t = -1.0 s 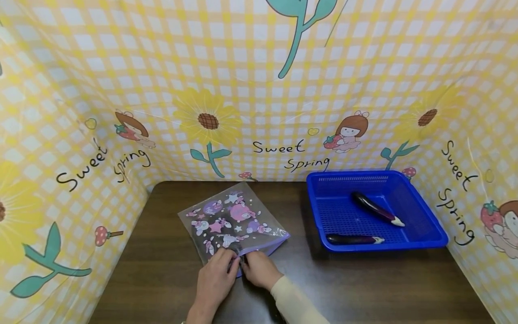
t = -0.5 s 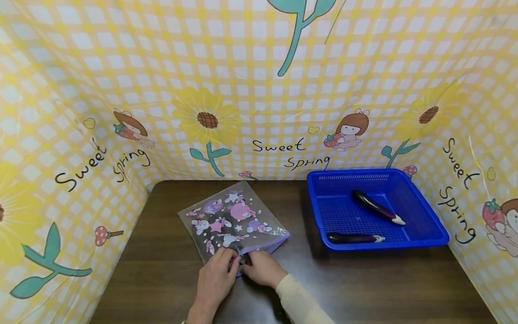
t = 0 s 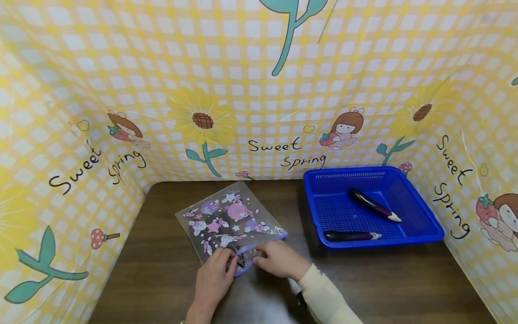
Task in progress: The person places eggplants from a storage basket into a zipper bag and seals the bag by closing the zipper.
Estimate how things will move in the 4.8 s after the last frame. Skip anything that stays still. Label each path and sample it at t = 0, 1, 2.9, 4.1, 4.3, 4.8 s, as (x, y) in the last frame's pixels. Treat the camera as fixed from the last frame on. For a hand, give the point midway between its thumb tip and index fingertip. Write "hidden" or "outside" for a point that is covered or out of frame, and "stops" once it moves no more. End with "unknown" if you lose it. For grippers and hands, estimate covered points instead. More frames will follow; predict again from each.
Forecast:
dark purple eggplant: (373, 204) (373, 204) hidden (355, 198) (355, 197) (355, 194)
right hand: (247, 255) (306, 193) unknown

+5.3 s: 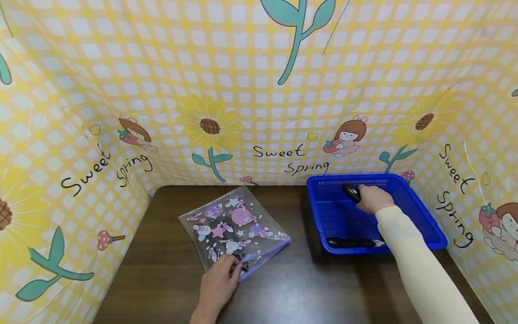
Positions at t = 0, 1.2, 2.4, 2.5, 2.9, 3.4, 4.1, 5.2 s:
dark purple eggplant: (360, 198) (354, 208) (319, 225) (315, 226) (302, 238) (288, 255) (268, 282) (268, 272)
right hand: (348, 198) (341, 210) (309, 227) (306, 230) (293, 243) (279, 259) (262, 282) (262, 275)

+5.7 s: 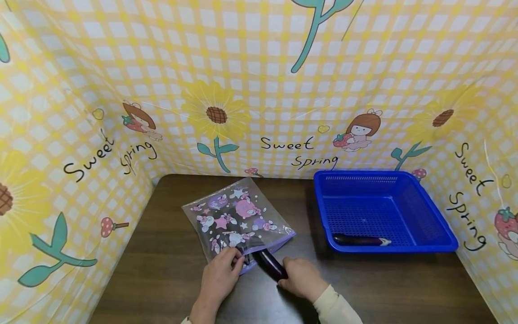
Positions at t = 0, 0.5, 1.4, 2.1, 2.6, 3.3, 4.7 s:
dark purple eggplant: (270, 265) (265, 263) (260, 258) (254, 248) (254, 248) (250, 242) (240, 238)
right hand: (273, 275) (262, 272) (261, 276) (253, 267) (256, 268) (251, 262) (250, 260)

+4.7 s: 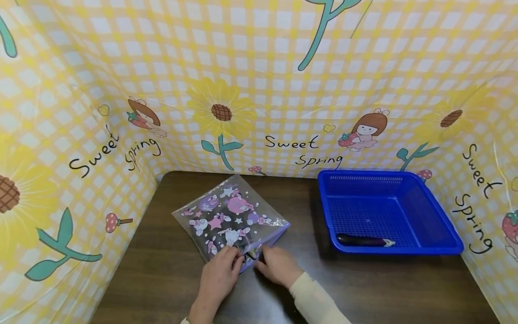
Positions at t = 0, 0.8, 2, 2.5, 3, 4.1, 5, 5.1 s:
dark purple eggplant: (364, 240) (364, 240) (353, 235) (348, 223) hidden (353, 205) (328, 236) (325, 238)
right hand: (252, 258) (331, 232) (340, 238) (328, 220) unknown

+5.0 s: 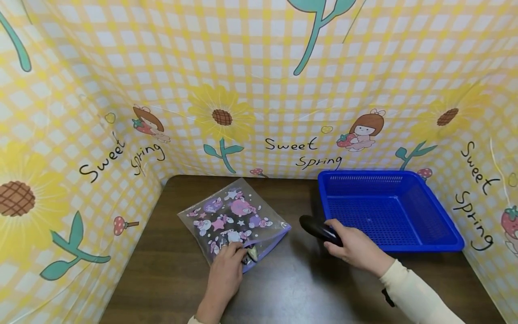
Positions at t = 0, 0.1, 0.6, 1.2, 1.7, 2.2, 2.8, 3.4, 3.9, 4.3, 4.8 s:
dark purple eggplant: (327, 234) (324, 236) (305, 254) (289, 260) (275, 259) (270, 257) (266, 254) (268, 255) (266, 252) (263, 248) (263, 249)
right hand: (313, 233) (311, 236) (293, 254) (280, 260) (269, 257) (263, 255) (257, 253) (265, 263) (261, 256) (258, 252) (261, 258)

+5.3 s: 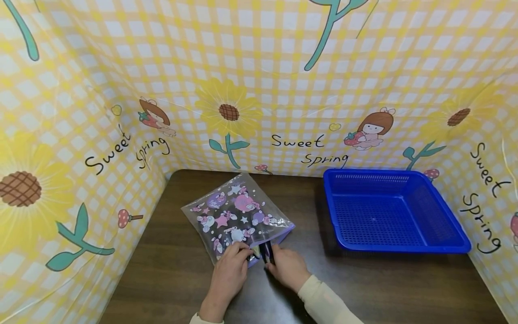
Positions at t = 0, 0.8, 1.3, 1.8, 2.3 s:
dark purple eggplant: (265, 245) (263, 241) (261, 239) (260, 236) (259, 234)
right hand: (261, 258) (259, 251) (259, 252) (260, 248) (259, 243)

